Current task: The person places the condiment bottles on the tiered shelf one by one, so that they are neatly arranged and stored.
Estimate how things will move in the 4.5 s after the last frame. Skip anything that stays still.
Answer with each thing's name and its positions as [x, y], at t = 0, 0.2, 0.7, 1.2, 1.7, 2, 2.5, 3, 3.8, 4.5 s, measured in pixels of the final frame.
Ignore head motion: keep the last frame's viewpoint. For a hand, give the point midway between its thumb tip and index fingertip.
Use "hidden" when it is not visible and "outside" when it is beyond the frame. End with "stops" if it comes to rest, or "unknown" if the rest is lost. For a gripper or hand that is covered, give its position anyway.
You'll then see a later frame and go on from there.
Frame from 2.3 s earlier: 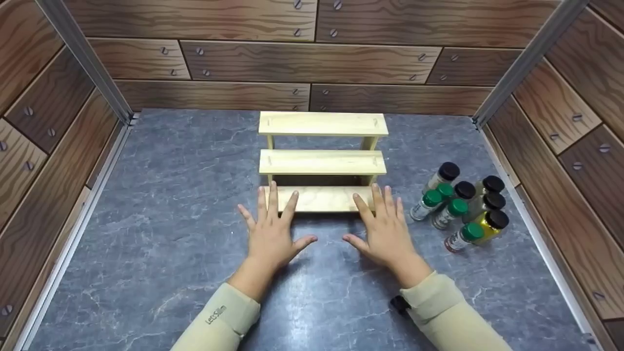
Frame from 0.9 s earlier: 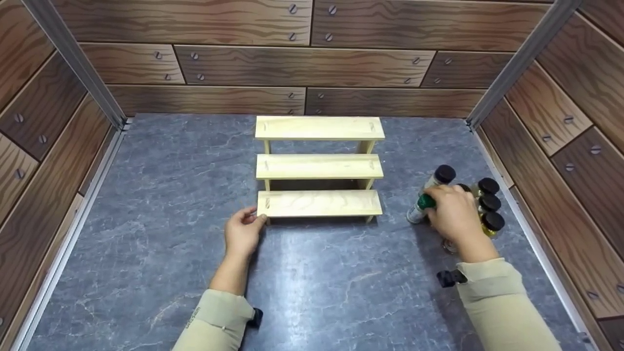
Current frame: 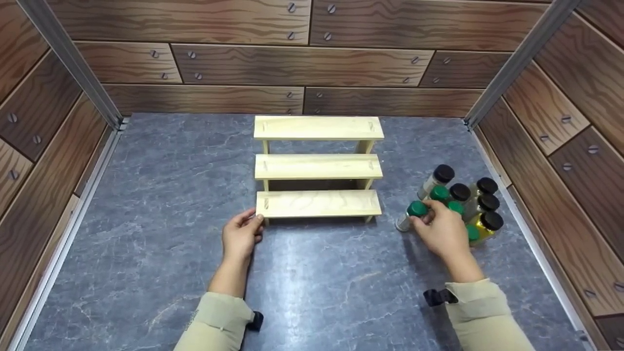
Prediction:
green-capped spice bottle with white label: [411, 215] [411, 216] [375, 146] [302, 112] [287, 110] stops
green-capped bottle of tan spice: [436, 198] [436, 198] [436, 198] [436, 198] [436, 198] [436, 198] [433, 200] [431, 201] [423, 198] [373, 126]
right hand: [424, 212] [423, 212] [387, 147] [314, 107] [298, 105] [298, 106] [401, 149] [442, 199] [433, 193] [385, 118]

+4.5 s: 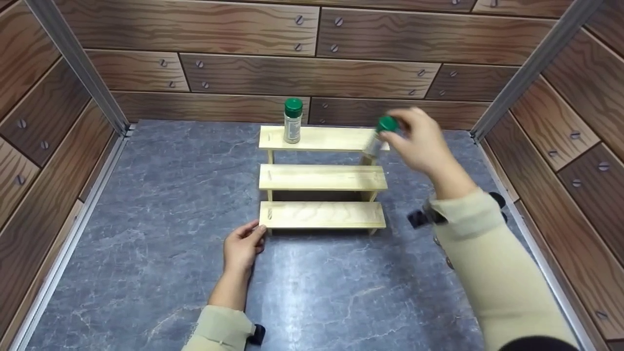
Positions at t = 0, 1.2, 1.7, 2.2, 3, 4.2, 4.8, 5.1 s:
green-capped bottle of tan spice: [379, 138] [334, 122] stops
green-capped spice bottle with patterned label: [449, 230] [449, 230] [449, 230] [457, 231] [396, 142] [368, 122] stops
right hand: [392, 131] [360, 119] [469, 194] [465, 226] [407, 137] [380, 121] [389, 122] [445, 185]

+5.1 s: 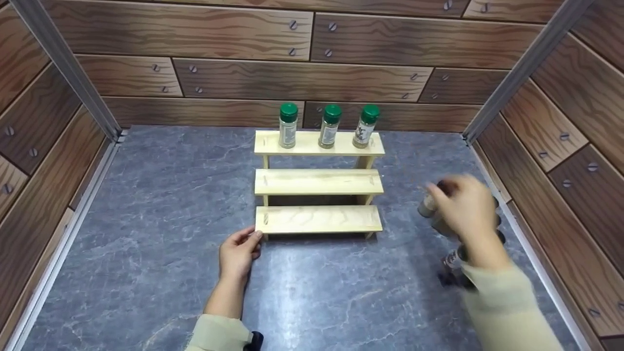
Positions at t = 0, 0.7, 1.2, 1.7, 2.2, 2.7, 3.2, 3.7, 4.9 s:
green-capped bottle of red spice: [453, 258] [461, 257] [436, 225] [336, 173] [294, 166] [289, 166] stops
black-capped round bottle of pale spice: [431, 203] [431, 203] [431, 203] [431, 203] [431, 203] [431, 203] [431, 203] [431, 203] [408, 171]
right hand: [440, 188] [473, 252] [446, 221] [347, 169] [304, 161] [298, 161] [317, 171] [462, 189] [421, 165]

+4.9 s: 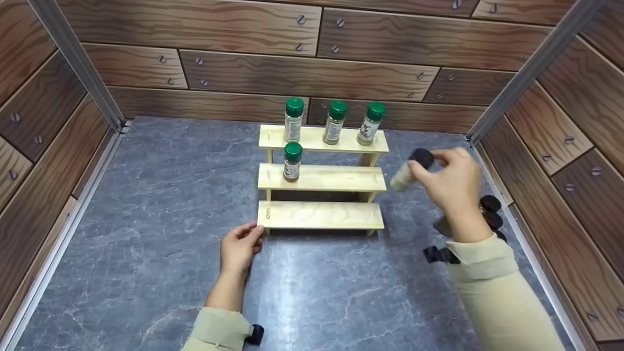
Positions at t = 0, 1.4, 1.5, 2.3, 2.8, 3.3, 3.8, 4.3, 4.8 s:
black-capped round bottle of pale spice: [411, 170] [335, 161] stops
black-capped square bottle of green herbs: [443, 225] [443, 225] [443, 225] [453, 218] [452, 217] [425, 189] [373, 168] stops
right hand: [425, 164] [347, 154] [348, 154] [468, 216] [466, 214] [439, 184] [389, 163] [382, 162] [404, 166]

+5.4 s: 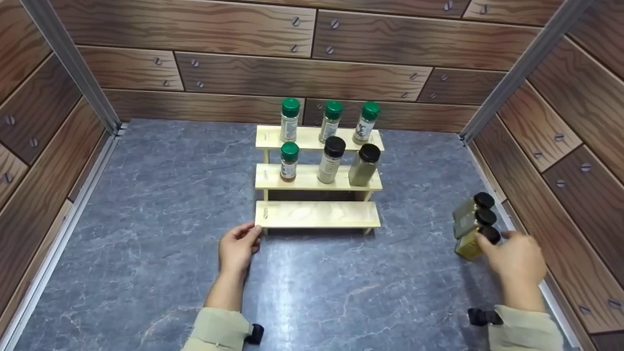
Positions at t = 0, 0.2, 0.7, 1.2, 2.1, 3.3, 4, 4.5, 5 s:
black-capped bottle of yellow oil: [477, 243] [475, 244] [430, 233] [315, 216] [288, 203] stops
black-capped square bottle of gray spice: [474, 225] [474, 225] [474, 225] [474, 225] [474, 225] [471, 226] [372, 210] [329, 205] [327, 203]
right hand: [495, 235] [489, 236] [443, 226] [327, 209] [297, 202] [484, 221] [385, 206] [339, 203] [337, 204]

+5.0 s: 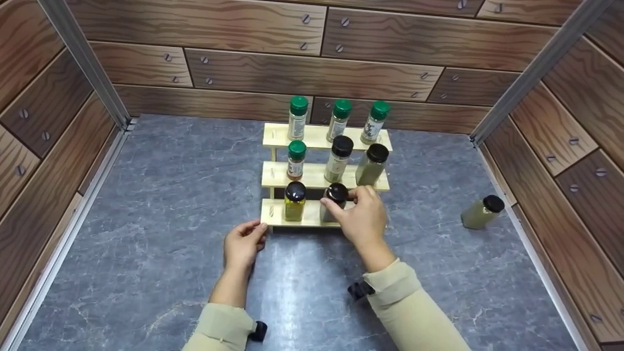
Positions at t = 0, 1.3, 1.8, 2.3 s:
black-capped square bottle of olive-colored spice: [482, 212] [476, 213] [403, 201] [367, 205]
right hand: [343, 203] [490, 207] [418, 198] [379, 201]

